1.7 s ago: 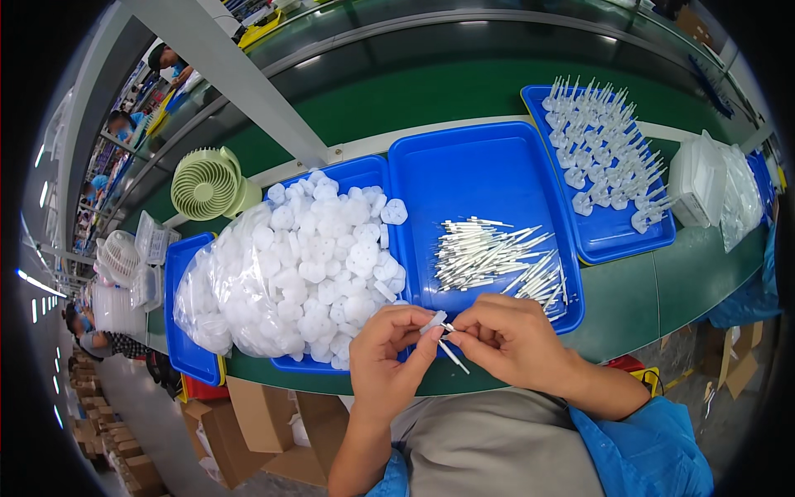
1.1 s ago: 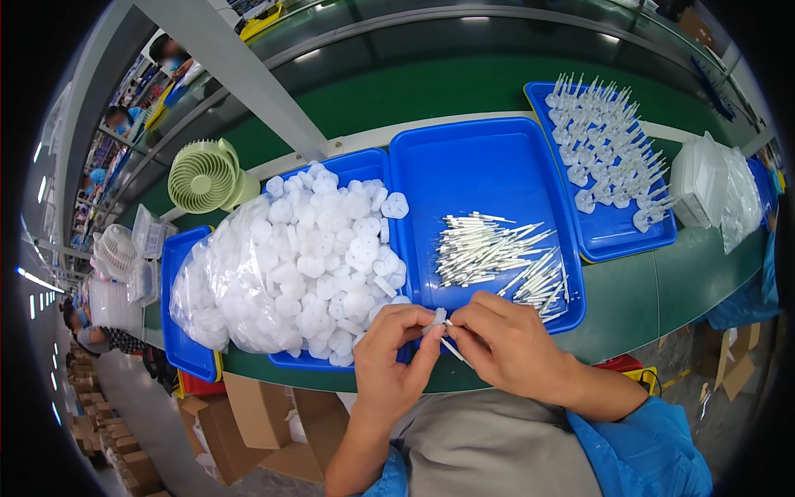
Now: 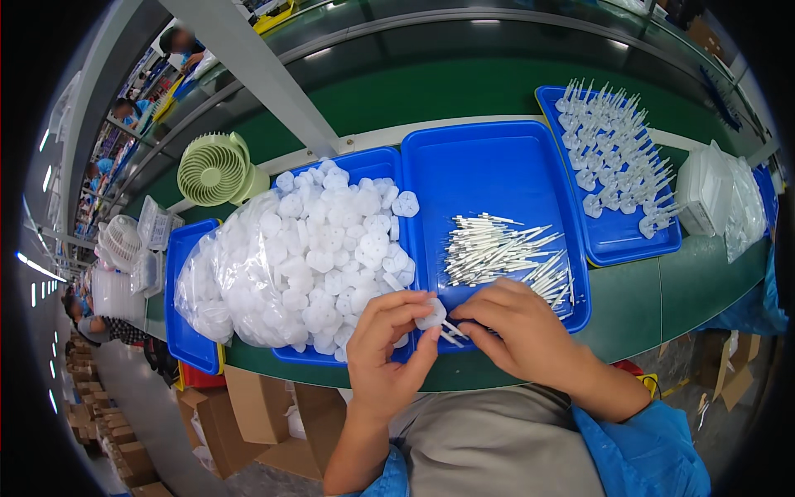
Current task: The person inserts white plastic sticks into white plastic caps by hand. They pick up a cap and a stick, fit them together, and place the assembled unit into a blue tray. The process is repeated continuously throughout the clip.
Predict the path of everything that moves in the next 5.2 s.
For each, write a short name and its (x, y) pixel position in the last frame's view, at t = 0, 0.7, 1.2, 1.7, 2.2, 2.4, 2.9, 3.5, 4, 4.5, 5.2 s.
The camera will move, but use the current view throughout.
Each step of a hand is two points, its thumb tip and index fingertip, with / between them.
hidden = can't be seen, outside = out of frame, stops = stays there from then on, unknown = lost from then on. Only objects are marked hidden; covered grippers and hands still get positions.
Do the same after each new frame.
white plastic cap: (431, 313) (417, 303) (429, 302) (433, 304) (440, 308) (442, 314) (446, 313) (449, 312) (452, 314) stops
white plastic stick: (450, 338) (422, 343) (440, 343) (448, 337) (452, 333) (457, 348) (459, 347) hidden hidden hidden hidden
white plastic stick: (455, 329) (427, 335) (438, 335) (445, 331) (455, 333) (459, 339) (466, 352) hidden hidden hidden hidden
left hand: (430, 329)/(429, 307) (404, 314)/(398, 290) (415, 318)/(411, 287) (420, 326)/(419, 299) (432, 327)/(432, 304) (441, 323)/(434, 307) (441, 322)/(437, 311) (443, 328)/(439, 314) (450, 334)/(454, 310) (446, 334)/(442, 311) (456, 337)/(455, 315)
right hand: (464, 334)/(462, 317) (469, 318)/(476, 306) (462, 325)/(462, 313) (458, 330)/(459, 320) (459, 328)/(464, 319) (457, 333)/(466, 326) (462, 329)/(469, 323) (463, 329)/(466, 321) (467, 335)/(467, 323) stops

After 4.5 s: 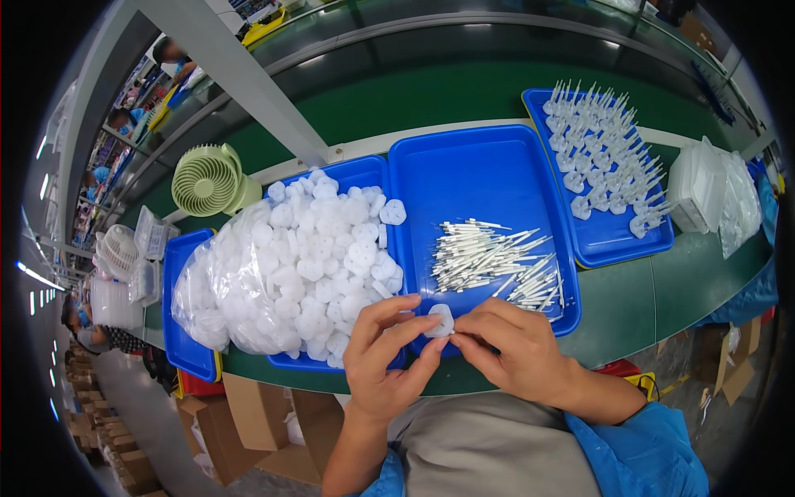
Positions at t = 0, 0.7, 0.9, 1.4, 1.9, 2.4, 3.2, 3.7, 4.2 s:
white plastic cap: (439, 321) (442, 322) (446, 313) (617, 228) (643, 230) (640, 234) (653, 233) stops
white plastic cap: hidden hidden hidden hidden hidden (332, 343) (440, 309) stops
white plastic stick: hidden hidden hidden hidden hidden hidden (485, 318) (470, 321) (465, 321)
left hand: (436, 338)/(430, 316) (445, 341)/(443, 320) (434, 333)/(437, 310) (380, 322)/(367, 290) (349, 313)/(347, 291) (337, 317)/(344, 306) (430, 314)/(431, 299) (440, 316)/(439, 300) (443, 325)/(433, 308)
right hand: (458, 341)/(460, 330) (459, 343)/(459, 329) (468, 337)/(463, 317) (613, 247)/(626, 219) (602, 258)/(616, 232) (623, 249)/(634, 234) (488, 329)/(488, 316) (477, 335)/(475, 320) (470, 336)/(474, 329)

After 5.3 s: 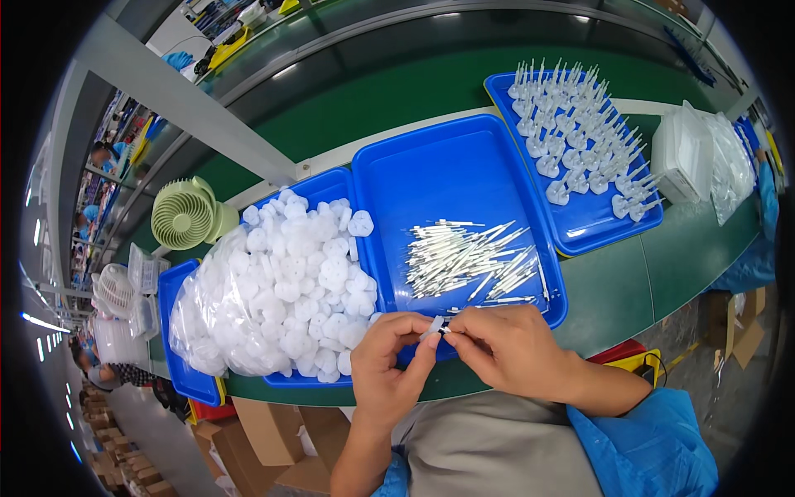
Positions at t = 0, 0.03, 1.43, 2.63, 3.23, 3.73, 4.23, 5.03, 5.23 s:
white plastic cap: (432, 328) (433, 328) (406, 311) (423, 319) (425, 327) (426, 329) (428, 333) (420, 324) (405, 317)
white plastic stick: (445, 329) (445, 329) (430, 336) (442, 340) (444, 365) (443, 364) (440, 360) (435, 355) (422, 355)
white plastic stick: hidden hidden (453, 309) (442, 325) (440, 330) (440, 330) (441, 335) (444, 343) (430, 341)
left hand: (433, 337)/(426, 321) (434, 337)/(426, 321) (398, 325)/(391, 313) (422, 339)/(414, 316) (427, 336)/(421, 323) (425, 338)/(420, 325) (428, 347)/(421, 326) (414, 338)/(408, 328) (400, 330)/(391, 315)
right hand: (450, 340)/(461, 337) (451, 340)/(462, 337) (473, 319)/(476, 308) (449, 337)/(447, 324) (446, 341)/(448, 336) (445, 339)/(449, 334) (448, 349)/(447, 334) (472, 326)/(473, 311) (473, 323)/(474, 311)

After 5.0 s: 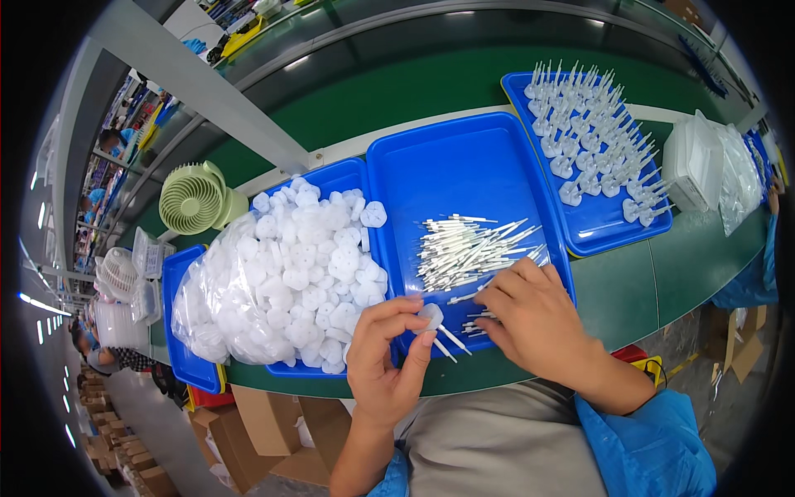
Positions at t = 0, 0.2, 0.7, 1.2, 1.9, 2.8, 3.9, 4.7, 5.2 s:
white plastic cap: (430, 317) (415, 310) (434, 309) (434, 308) (432, 313) (427, 315) (435, 323) stops
white plastic stick: (453, 338) (439, 335) (435, 337) (447, 336) (451, 336) (442, 329) hidden hidden hidden
white plastic stick: hidden hidden (472, 316) (464, 316) (457, 324) (451, 324) (451, 329) (450, 329) (454, 336)
left hand: (423, 331)/(418, 321) (409, 322)/(402, 307) (422, 320)/(417, 292) (429, 324)/(422, 299) (429, 328)/(421, 313) (421, 326)/(416, 311) (430, 333)/(427, 318) (434, 338)/(429, 323) (435, 342)/(438, 316)
right hand: (482, 322)/(483, 307) (482, 319)/(484, 307) (473, 323)/(465, 300) (469, 329)/(472, 316) (461, 338)/(467, 326) (455, 338)/(459, 327) (454, 339)/(461, 332) (454, 339)/(461, 334) (456, 346)/(454, 331)

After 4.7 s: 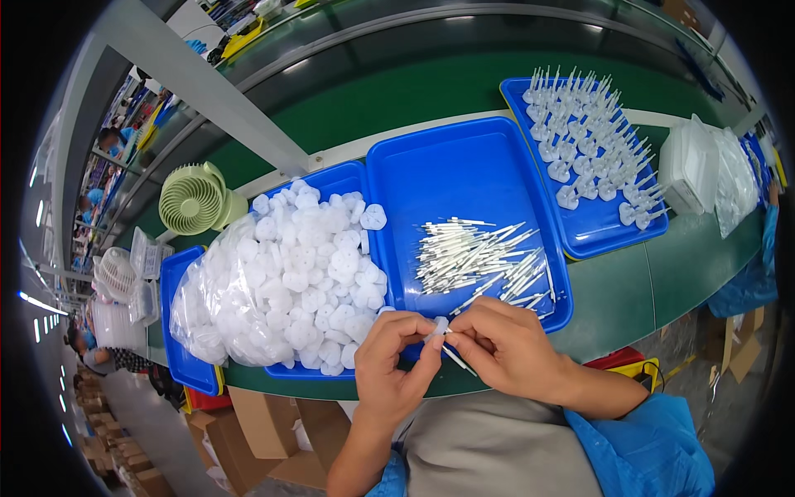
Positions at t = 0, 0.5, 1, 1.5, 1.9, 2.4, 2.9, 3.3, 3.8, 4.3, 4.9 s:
white plastic cap: (439, 327) (438, 327) (433, 325) (607, 211) stops
white plastic stick: (448, 331) (452, 338) (457, 345) hidden hidden hidden hidden hidden hidden hidden hidden
white plastic cap: hidden hidden hidden (366, 327) (370, 321) (408, 306) (422, 309) (430, 307) (430, 319) (432, 322) (426, 325)
white plastic stick: hidden hidden hidden hidden hidden (453, 320) (446, 312) (447, 310) (445, 323) (446, 329) (448, 343)
left hand: (432, 340)/(428, 325) (433, 344)/(437, 318) (435, 338)/(424, 318) (370, 330)/(359, 311) (382, 319)/(374, 304) (402, 317)/(400, 298) (413, 317)/(414, 300) (429, 326)/(419, 304) (432, 328)/(425, 314) (430, 336)/(423, 321) (420, 339)/(418, 317)
right hand: (453, 341)/(459, 336) (454, 348)/(453, 333) (462, 341)/(450, 319) (615, 223)/(626, 191) (486, 315)/(482, 298) (465, 323)/(466, 312) (455, 320)/(457, 308) (456, 322)/(459, 313) (450, 335)/(456, 329) (449, 339)/(454, 330) (457, 367)/(466, 350)

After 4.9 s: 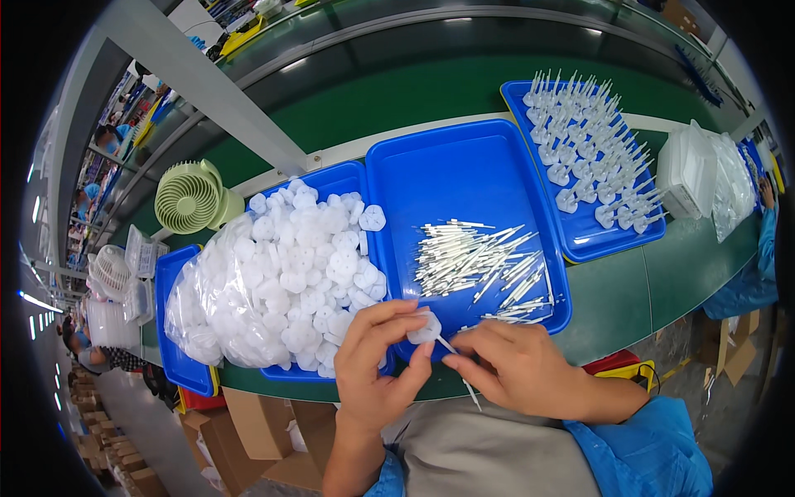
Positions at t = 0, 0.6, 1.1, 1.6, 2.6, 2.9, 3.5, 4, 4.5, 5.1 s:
white plastic cap: (425, 327) (409, 313) (419, 313) (422, 315) (430, 325) (431, 324) (435, 327) (412, 313) (434, 316) (426, 313)
white plastic stick: (447, 345) (412, 347) (433, 349) (439, 340) (450, 359) (451, 359) (440, 351) (431, 345) (444, 355) (444, 350)
white plastic stick: (472, 394) (458, 343) (447, 325) (444, 325) (444, 327) (442, 326) (441, 330) (439, 334) (444, 347) (440, 343)
left hand: (419, 341)/(417, 319) (397, 322)/(394, 306) (411, 327)/(407, 305) (413, 332)/(410, 314) (427, 332)/(423, 321) (426, 334)/(423, 321) (427, 340)/(429, 311) (406, 324)/(403, 311) (423, 328)/(414, 299) (419, 329)/(412, 300)
right hand: (456, 370)/(465, 353) (467, 358)/(473, 350) (454, 338)/(453, 326) (453, 339)/(450, 325) (450, 335)/(454, 331) (447, 336)/(452, 332) (448, 344)/(448, 329) (481, 326)/(479, 315) (457, 333)/(460, 319) (459, 330)/(458, 321)

